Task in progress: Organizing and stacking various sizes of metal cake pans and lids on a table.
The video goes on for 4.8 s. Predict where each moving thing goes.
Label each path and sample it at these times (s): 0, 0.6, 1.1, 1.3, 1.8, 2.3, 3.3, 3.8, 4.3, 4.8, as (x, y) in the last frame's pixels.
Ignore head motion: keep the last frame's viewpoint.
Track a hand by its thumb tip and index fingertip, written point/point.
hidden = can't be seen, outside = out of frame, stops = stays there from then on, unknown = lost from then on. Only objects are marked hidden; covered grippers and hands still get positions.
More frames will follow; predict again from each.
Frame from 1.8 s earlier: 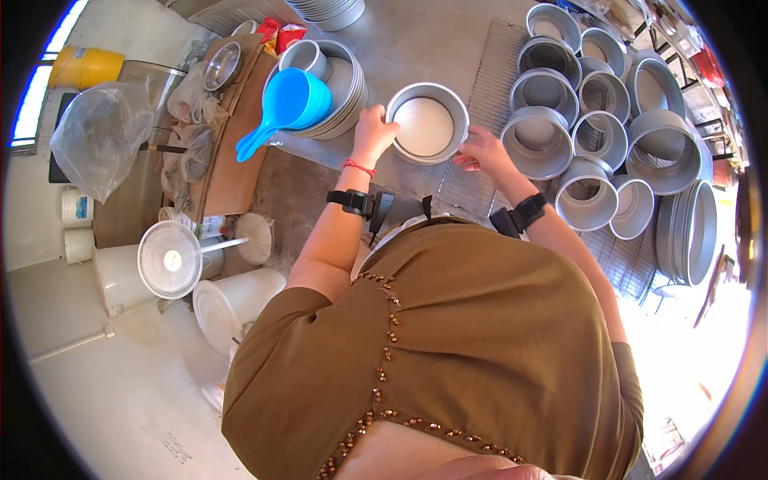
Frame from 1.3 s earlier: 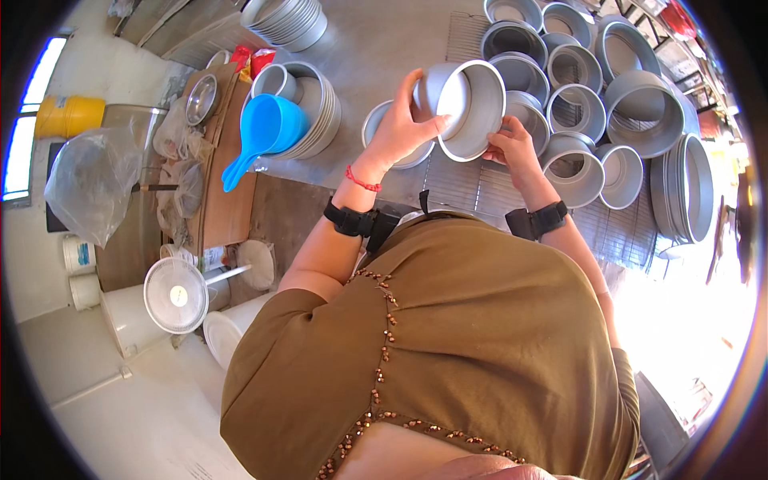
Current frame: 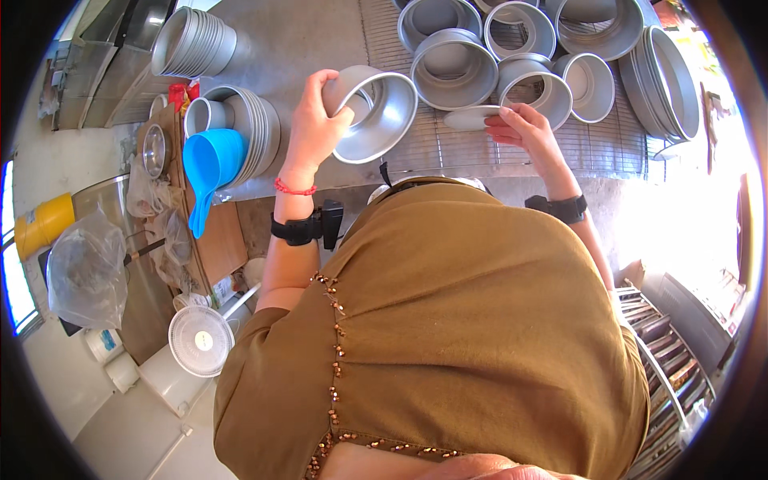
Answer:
round metal cake pan: (372, 114) (392, 124) (443, 131) (461, 127) (469, 124) (470, 128) (464, 134) (453, 132) stops
flat round metal pan base: (474, 116) (453, 105) hidden hidden hidden hidden hidden hidden hidden hidden
round metal cake pan: (334, 117) (334, 117) (334, 117) (334, 117) (334, 117) (334, 117) (334, 117) (336, 115) (348, 108) (362, 113)
left hand: (340, 107)/(332, 75) (363, 120)/(370, 86) (418, 119)/(434, 91) (439, 116)/(453, 86) (451, 123)/(461, 86) (458, 125)/(460, 87) (434, 106)/(416, 83) (319, 134)/(307, 136) (318, 117)/(317, 117) (334, 110)/(318, 82)
right hand: (506, 108)/(499, 113) (471, 91)/(468, 98) (469, 95)/(472, 92) (498, 81)/(500, 72) (504, 110)/(504, 102) (501, 110)/(502, 102) (502, 132)/(502, 108) (505, 130)/(504, 102) (429, 114)/(426, 96) (351, 101)/(371, 93)

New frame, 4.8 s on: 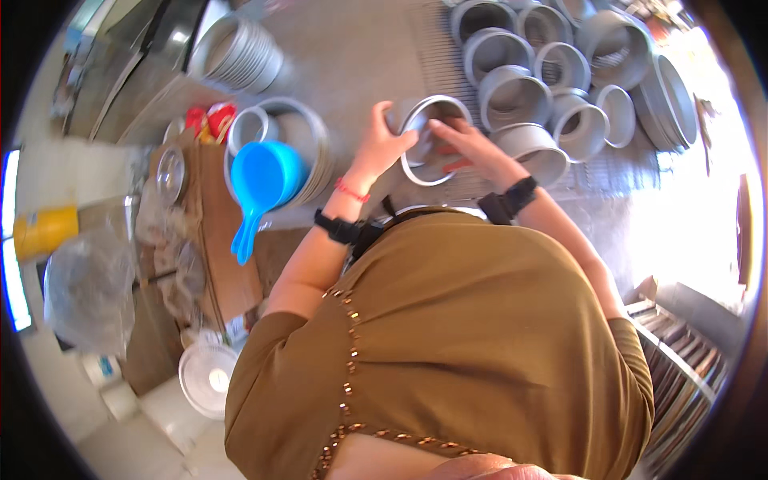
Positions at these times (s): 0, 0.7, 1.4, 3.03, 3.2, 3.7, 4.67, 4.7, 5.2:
round metal cake pan: (432, 140) (422, 120) (399, 140) (397, 156) (398, 156) (402, 142) (440, 72) stops
flat round metal pan base: (424, 139) (444, 140) (445, 85) (436, 57) stops
round metal cake pan: hidden hidden hidden hidden hidden hidden (391, 158) (390, 157) (398, 126)
flat round metal pan base: hidden hidden hidden hidden hidden hidden (384, 161) (383, 160) (392, 128)
left hand: (410, 134)/(389, 106) (435, 145)/(407, 89) (372, 129)/(365, 125) (360, 153)/(352, 149) (361, 152)/(353, 148) (365, 140)/(356, 137) (360, 162)/(357, 163) (360, 161)/(356, 162) (392, 122)/(365, 99)
right hand: (433, 125)/(438, 122) (448, 137)/(437, 128) (458, 81)/(458, 80) (438, 48)/(441, 44) (412, 88)/(417, 87) (415, 109)/(412, 98) (466, 57)/(459, 45) (466, 58)/(460, 44) (410, 135)/(422, 109)

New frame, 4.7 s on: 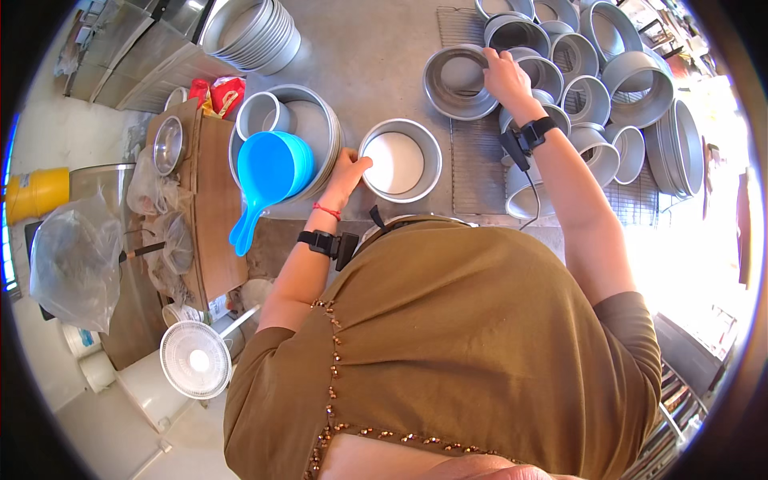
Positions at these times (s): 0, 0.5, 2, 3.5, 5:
round metal cake pan: (400, 160) (414, 135) (422, 161) (485, 147) (485, 147)
flat round metal pan base: (392, 162) (409, 136) (466, 113) (475, 107) hidden
left hand: (369, 161)/(364, 160) (412, 131)/(385, 100) (403, 148)/(401, 117) (452, 108)/(446, 78) (610, 209)/(606, 174)
right hand: (492, 72)/(488, 57) (427, 145)/(441, 118) (480, 105)/(484, 92) (573, 215)/(570, 210) (647, 258)/(644, 258)

